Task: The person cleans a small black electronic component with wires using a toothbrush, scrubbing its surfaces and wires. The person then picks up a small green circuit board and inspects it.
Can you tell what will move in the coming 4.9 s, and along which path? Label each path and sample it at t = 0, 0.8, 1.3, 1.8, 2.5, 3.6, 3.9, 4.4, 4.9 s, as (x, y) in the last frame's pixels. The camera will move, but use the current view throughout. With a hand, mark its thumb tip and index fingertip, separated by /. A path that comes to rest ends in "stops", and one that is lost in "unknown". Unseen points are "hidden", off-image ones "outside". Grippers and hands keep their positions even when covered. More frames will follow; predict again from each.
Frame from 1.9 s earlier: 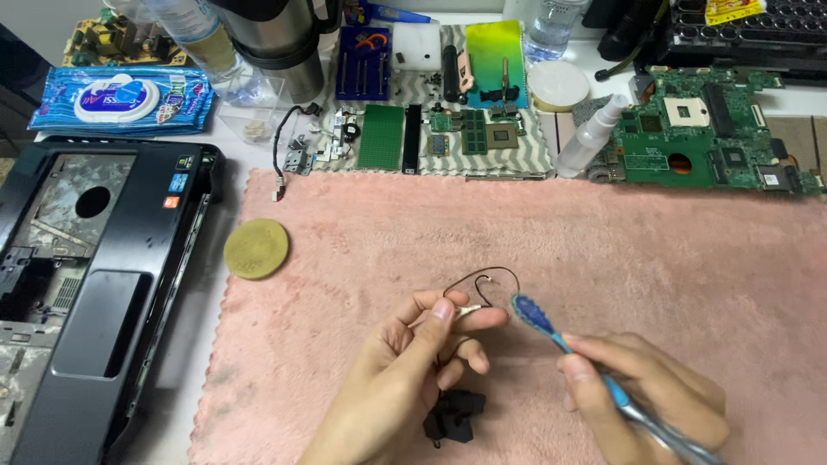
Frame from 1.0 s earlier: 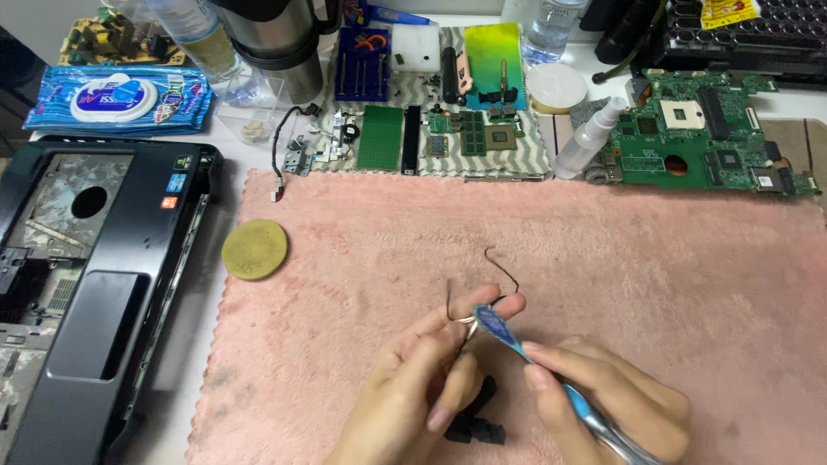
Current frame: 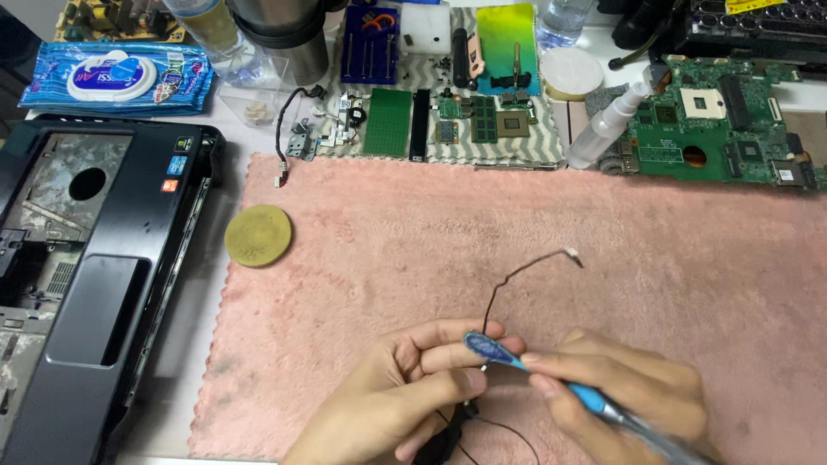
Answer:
blue and silver toothbrush: (592, 400) (630, 377) (649, 359) (703, 301) (572, 290) (560, 333) (556, 348) stops
black laptop speaker set with thin wires: (443, 437) (447, 438) hidden hidden (336, 357) (320, 294) (301, 281) (302, 270) (287, 271)
black power jack cable with white connector: (280, 125) (280, 125) (280, 125) (280, 125) (280, 125) (267, 121) (305, 178) (382, 294) (382, 294)
left hand: (481, 382)/(503, 340) (460, 429)/(532, 330) unknown
right hand: (530, 375)/(520, 361) (568, 350)/(561, 338) (585, 325)/(577, 306) (657, 248)/(647, 243) (594, 316)/(516, 263) (261, 142)/(274, 162) (302, 133)/(318, 147) (377, 226)/(370, 216) (258, 115)/(249, 71)

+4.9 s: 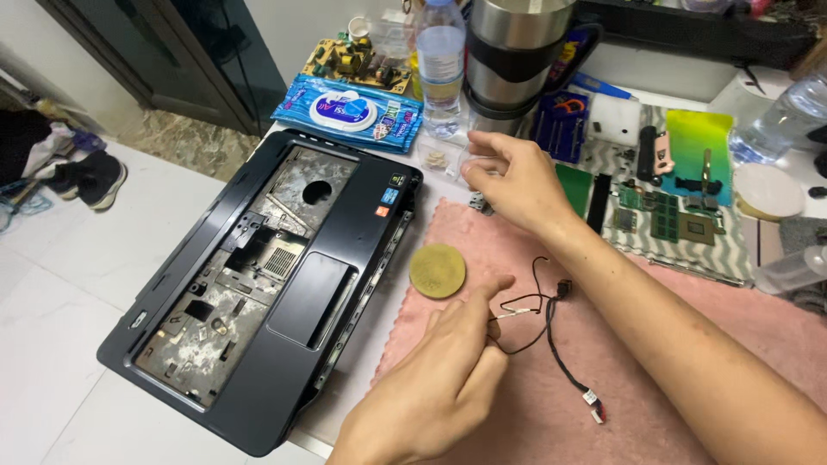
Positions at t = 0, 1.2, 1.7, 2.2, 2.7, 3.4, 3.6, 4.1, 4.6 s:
black laptop speaker set with thin wires: (504, 323) (470, 351) (452, 353) (471, 347) (476, 346) (528, 377) (536, 313) (526, 275) (577, 365)
left hand: (491, 353)/(510, 286) (473, 329)/(495, 291) (441, 388)/(461, 295) (466, 380)/(450, 322) (482, 352)/(480, 323) (517, 371)/(516, 256) (518, 314)/(515, 238) (507, 281)/(497, 248) (550, 361)/(564, 321)
right hand: (467, 171)/(466, 133) (499, 316)/(476, 269) (508, 305)/(480, 282) (488, 303)/(462, 290) (489, 301)/(462, 289) (588, 245)/(517, 249) (619, 252)/(552, 287) (568, 371)/(543, 336) (608, 303)/(587, 293)

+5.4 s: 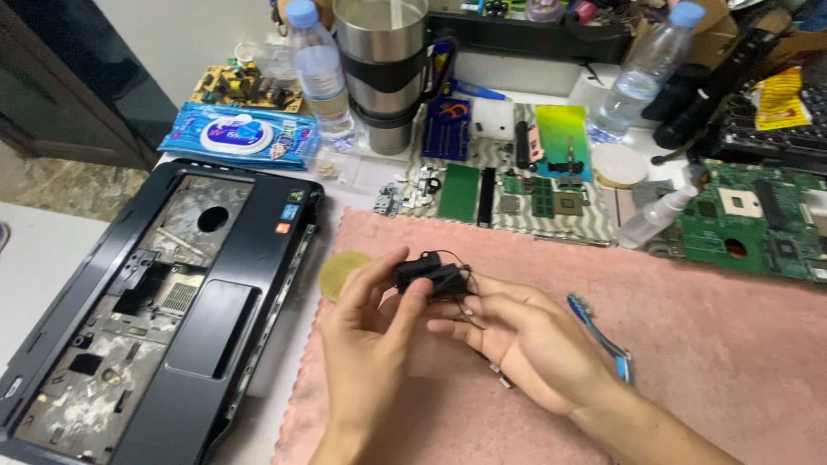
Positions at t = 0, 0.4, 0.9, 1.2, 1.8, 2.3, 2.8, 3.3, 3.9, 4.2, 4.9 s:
black laptop speaker set with thin wires: (432, 276) (416, 268) (373, 173) (373, 177) (379, 173) (364, 171) (359, 178) (375, 170) stops
left hand: (422, 288)/(407, 250) (421, 283)/(404, 250) (376, 266)/(359, 234) (379, 270)/(377, 246) (389, 276)/(391, 252) (391, 276)/(393, 254) (389, 278)/(395, 259) (396, 277)/(403, 261) stops
right hand: (468, 295)/(431, 274) (444, 266)/(416, 263) (389, 150)/(389, 150) (381, 154)/(384, 143) (397, 147)/(402, 140) (392, 191)/(388, 149) (344, 180)/(336, 159) (427, 160)/(395, 149) (378, 240)/(370, 234) (376, 200)/(369, 195) (407, 164)/(402, 161)

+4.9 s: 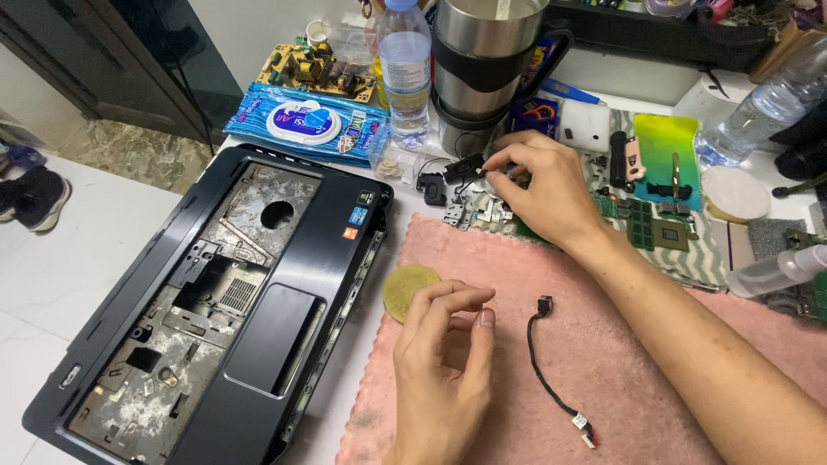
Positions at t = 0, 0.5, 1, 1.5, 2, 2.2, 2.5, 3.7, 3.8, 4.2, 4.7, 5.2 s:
black laptop speaker set with thin wires: (450, 178) (452, 178) (458, 178) (521, 181) (579, 219) (582, 223) (589, 231) (577, 212) (577, 212) (572, 221) (575, 236) (594, 255)
left hand: (483, 313)/(491, 297) (470, 244)/(458, 209) (449, 207)/(439, 192) (495, 196)/(493, 168) (564, 241)/(565, 206) (564, 241)/(575, 214) (571, 248)/(577, 217) (557, 230)/(555, 197) (560, 232)/(563, 204) (549, 234)/(569, 217) (560, 251)/(573, 226) (576, 273)/(584, 237)
right hand: (491, 174)/(485, 170) (483, 177)/(476, 168) (480, 168)/(474, 164) (563, 183)/(551, 177) (604, 215)/(597, 214) (599, 215)/(595, 211) (609, 214)/(600, 209) (579, 261)/(561, 257) (573, 260)/(557, 258) (580, 248)/(576, 229) (604, 229)/(590, 214) (613, 226)/(593, 210)

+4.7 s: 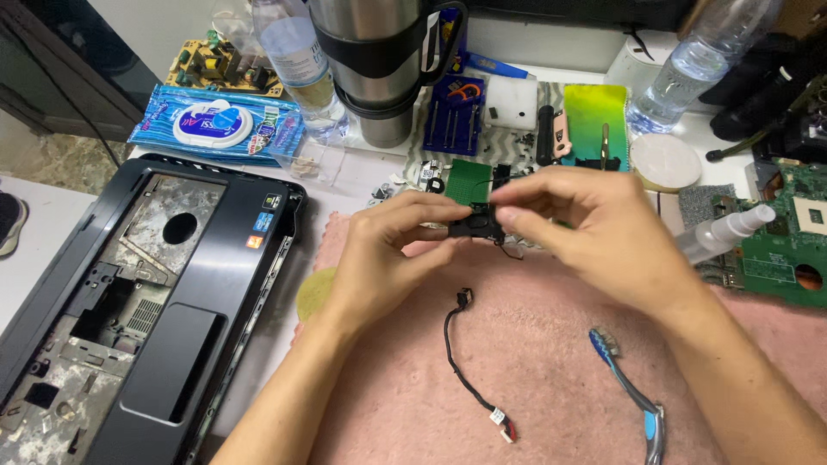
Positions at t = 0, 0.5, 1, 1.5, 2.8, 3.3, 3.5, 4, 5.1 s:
black laptop speaker set with thin wires: (476, 226) (494, 244) (477, 231) (455, 208) (439, 182) (488, 224) (511, 256) (464, 198) (510, 279)
left hand: (462, 242)/(472, 216) (474, 265)/(480, 227) (456, 248)/(462, 211) (438, 233)/(437, 196) (422, 195)/(424, 178) (477, 245)/(480, 214) (487, 269)/(497, 235) (448, 219)/(444, 188) (492, 285)/(509, 260)
right hand: (501, 216)/(489, 200) (511, 212)/(495, 196) (517, 262)/(493, 171) (553, 195)/(568, 140) (468, 273)/(467, 251) (485, 287)/(479, 275) (516, 216)/(517, 221) (496, 212)/(479, 205) (524, 261)/(506, 244)

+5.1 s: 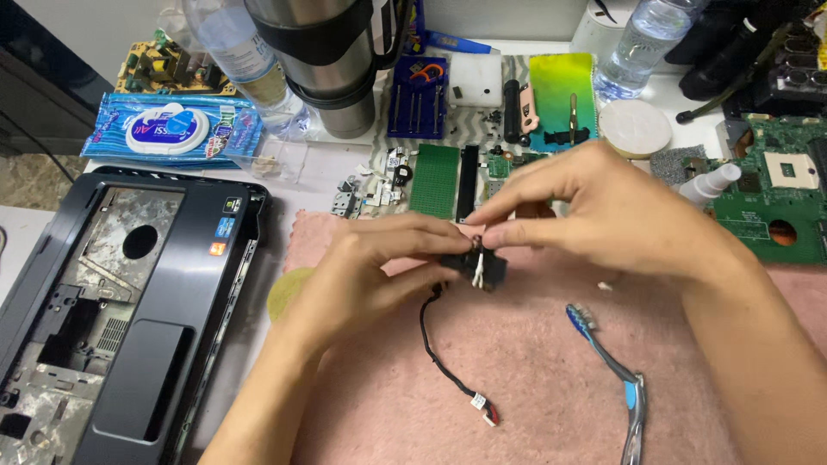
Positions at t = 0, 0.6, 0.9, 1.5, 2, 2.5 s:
black laptop speaker set with thin wires: (474, 264) (413, 169) (402, 170) (412, 176) (427, 181) (418, 180)
left hand: (455, 272)/(471, 244) (402, 193)/(391, 166) (398, 191)/(386, 171) (407, 195)/(396, 179) (422, 202)/(405, 187) (420, 203)/(402, 190)
right hand: (487, 244)/(468, 229) (442, 213)/(435, 199) (437, 216)/(431, 200) (456, 189)/(465, 155) (447, 199)/(448, 166) (447, 204)/(450, 177)

